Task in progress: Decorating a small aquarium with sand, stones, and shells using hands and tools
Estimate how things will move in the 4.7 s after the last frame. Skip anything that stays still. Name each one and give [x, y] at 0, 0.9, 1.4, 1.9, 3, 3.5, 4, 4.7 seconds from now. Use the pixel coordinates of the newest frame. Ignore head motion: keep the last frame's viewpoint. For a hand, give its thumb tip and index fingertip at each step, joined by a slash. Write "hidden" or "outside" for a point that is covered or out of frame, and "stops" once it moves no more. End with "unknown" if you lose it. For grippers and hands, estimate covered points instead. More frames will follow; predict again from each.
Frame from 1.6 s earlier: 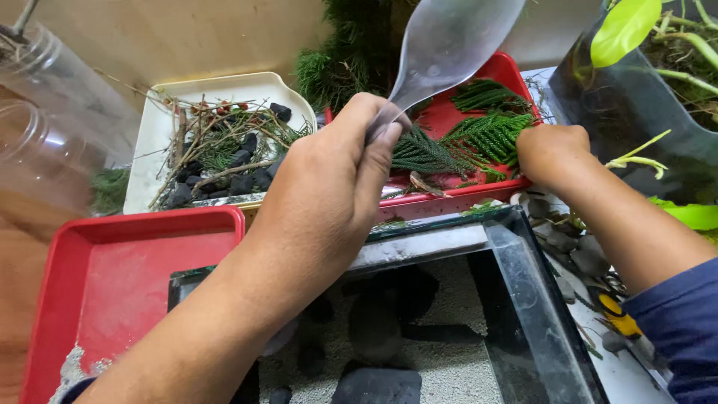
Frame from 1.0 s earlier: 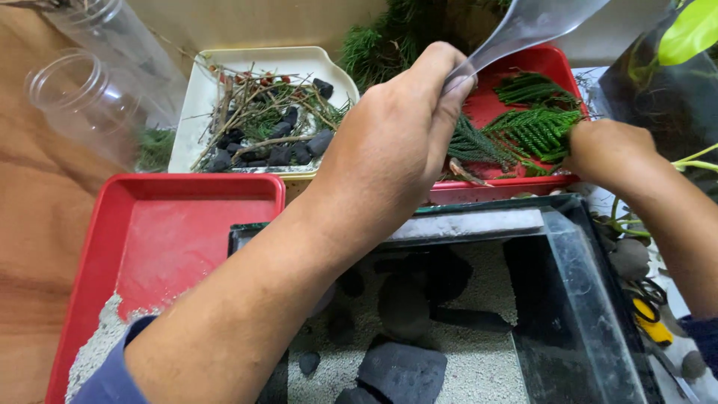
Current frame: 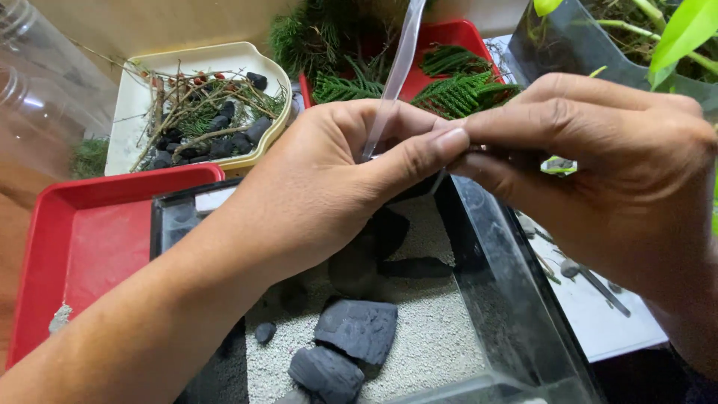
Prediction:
clear plastic spoon: [406, 47] [292, 109] [274, 110] [264, 162] [269, 185] [268, 182] [260, 178] [255, 175]
metal tweezers: [601, 290] [596, 270] [443, 226] [362, 174] [453, 349] hidden hidden [335, 297]
silvery pearl bead: hidden hidden [334, 208] [294, 232] [288, 243] [286, 241] [287, 238] [280, 247]
left hand: [457, 139]/[469, 159] [330, 203]/[342, 215] [335, 221]/[339, 197] [300, 247]/[296, 233] [297, 251]/[286, 245] [296, 249]/[287, 244] [291, 248]/[295, 233] [295, 260]/[280, 245]
right hand: [445, 149]/[453, 126] [594, 275]/[603, 270] [478, 246]/[486, 213] [370, 192]/[354, 166] [382, 337]/[372, 350] unknown

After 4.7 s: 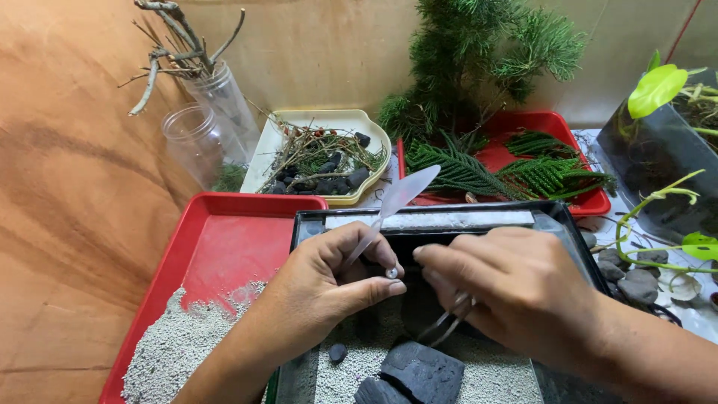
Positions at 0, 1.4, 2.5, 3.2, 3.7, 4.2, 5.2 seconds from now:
clear plastic spoon: [385, 212] [383, 219] [418, 191] [516, 131] [514, 147] [523, 143] [513, 113]
metal tweezers: [452, 314] [430, 280] [670, 156] [580, 201] hidden hidden [598, 187]
silvery pearl bead: [392, 273] [392, 283] [420, 245] [498, 170] [493, 183] [509, 184] hidden
left hand: [402, 286]/[392, 271] [405, 300]/[387, 281] [429, 256]/[420, 252] [506, 176]/[496, 179] [497, 189]/[493, 189] [516, 194]/[510, 185] [528, 171]/[530, 176]
right hand: [438, 279]/[422, 259] [429, 289]/[420, 246] [628, 144]/[614, 150] [605, 201]/[598, 208] [586, 199]/[582, 207] [586, 192]/[581, 180] [536, 181]/[527, 159]

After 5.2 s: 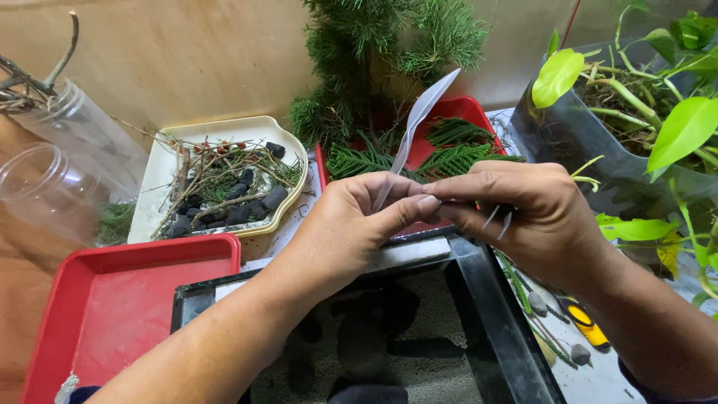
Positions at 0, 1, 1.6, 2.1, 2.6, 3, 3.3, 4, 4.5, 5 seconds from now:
clear plastic spoon: [408, 135] [402, 128] [405, 169] [401, 181] [406, 191] [409, 191] stops
metal tweezers: [501, 219] hidden hidden [488, 181] [485, 191] [493, 177] [486, 186] [496, 177] [490, 190] [495, 186]
left hand: [431, 203]/[437, 203] [413, 177]/[431, 199] [408, 197]/[412, 223] [404, 200]/[403, 231] [410, 207]/[406, 238] [410, 207]/[406, 237] [411, 207]/[408, 236] [411, 209]/[408, 238] [408, 211]/[409, 236] [409, 212]/[414, 230]
right hand: [440, 215]/[428, 191] [481, 162]/[475, 155] [502, 183]/[493, 187] [504, 190]/[495, 195] [501, 192]/[493, 199] [503, 186]/[503, 186] [489, 201]/[503, 187] [514, 180]/[508, 184] [505, 187]/[506, 187] [512, 193]/[508, 190]

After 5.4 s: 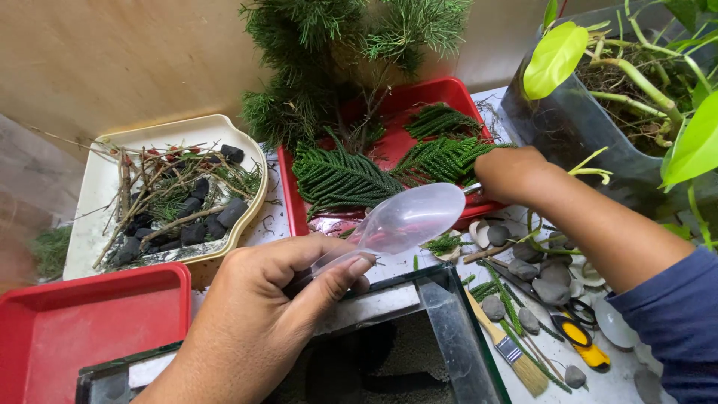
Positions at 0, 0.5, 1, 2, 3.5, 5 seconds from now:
clear plastic spoon: [362, 240] [364, 240] [358, 234] outside outside outside
metal tweezers: [476, 187] hidden hidden [121, 300] [115, 354] [131, 357]
pink pearl bead: hidden [487, 186] hidden hidden [66, 357] [83, 358]
left hand: [360, 264]/[368, 280] [363, 264]/[365, 288] [359, 261]/[375, 261] [34, 323]/[106, 303] [47, 375]/[65, 342] [72, 376]/[85, 344]
right hand: [495, 184]/[494, 185] [495, 180]/[487, 186] [483, 162]/[474, 165] [128, 306]/[80, 289] [119, 356]/[76, 318] [148, 358]/[107, 334]

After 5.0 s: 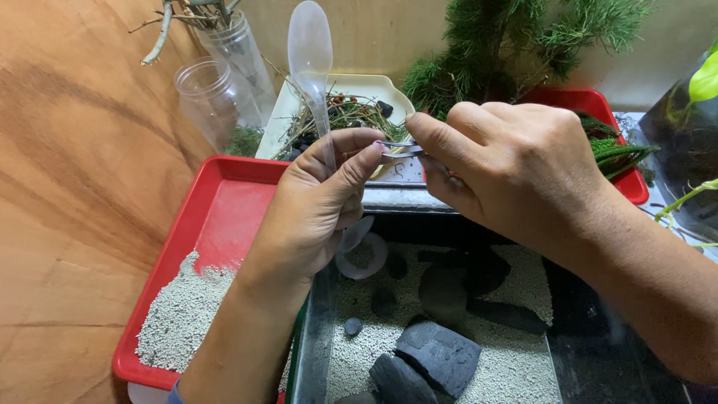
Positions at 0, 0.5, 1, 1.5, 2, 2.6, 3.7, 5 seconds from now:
clear plastic spoon: [317, 103] [320, 103] [303, 102] [289, 98] [295, 105] [304, 113] stops
metal tweezers: [413, 149] [412, 148] [411, 149] [399, 219] [394, 254] hidden hidden hidden
pink pearl bead: [379, 145] [381, 146] [377, 148] [372, 221] [370, 255] hidden [364, 253] [362, 253]
left hand: [374, 151]/[379, 139] [371, 146]/[381, 138] [337, 129]/[365, 127] [319, 121]/[353, 125] [323, 121]/[360, 124] [329, 124]/[366, 124] stops
right hand: [419, 156]/[413, 126] [422, 148]/[432, 143] [419, 155]/[426, 142] [417, 236]/[425, 220] [406, 272]/[411, 260] [402, 278]/[386, 247] [414, 281]/[386, 252] [416, 284]/[383, 250]

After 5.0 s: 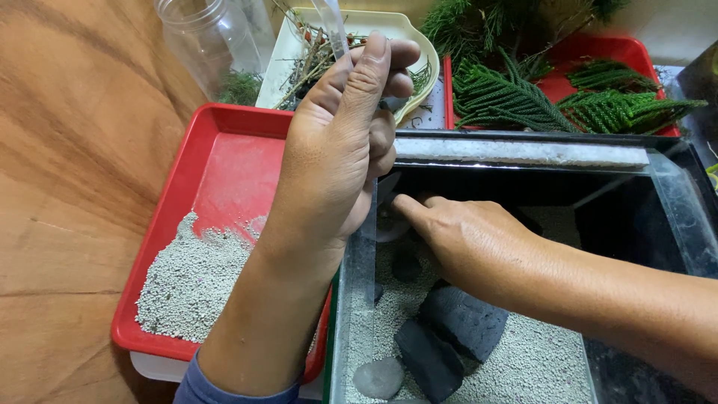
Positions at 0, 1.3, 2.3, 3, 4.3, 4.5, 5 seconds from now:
clear plastic spoon: [337, 31] [335, 34] [334, 35] [337, 29] [256, 178] [273, 210] [277, 199]
metal tweezers: hidden hidden hidden [422, 211] [655, 226] [662, 226] [684, 222]
left hand: [375, 45]/[414, 50] [373, 45]/[413, 50] [373, 46]/[413, 51] [377, 46]/[416, 55] [276, 248]/[327, 214] [304, 259]/[332, 254] [331, 274]/[364, 258]
right hand: [442, 247]/[405, 211] [437, 243]/[404, 216] [439, 244]/[411, 219] [445, 238]/[439, 209] [660, 253]/[634, 223] [664, 254]/[637, 224] [681, 251]/[655, 216]

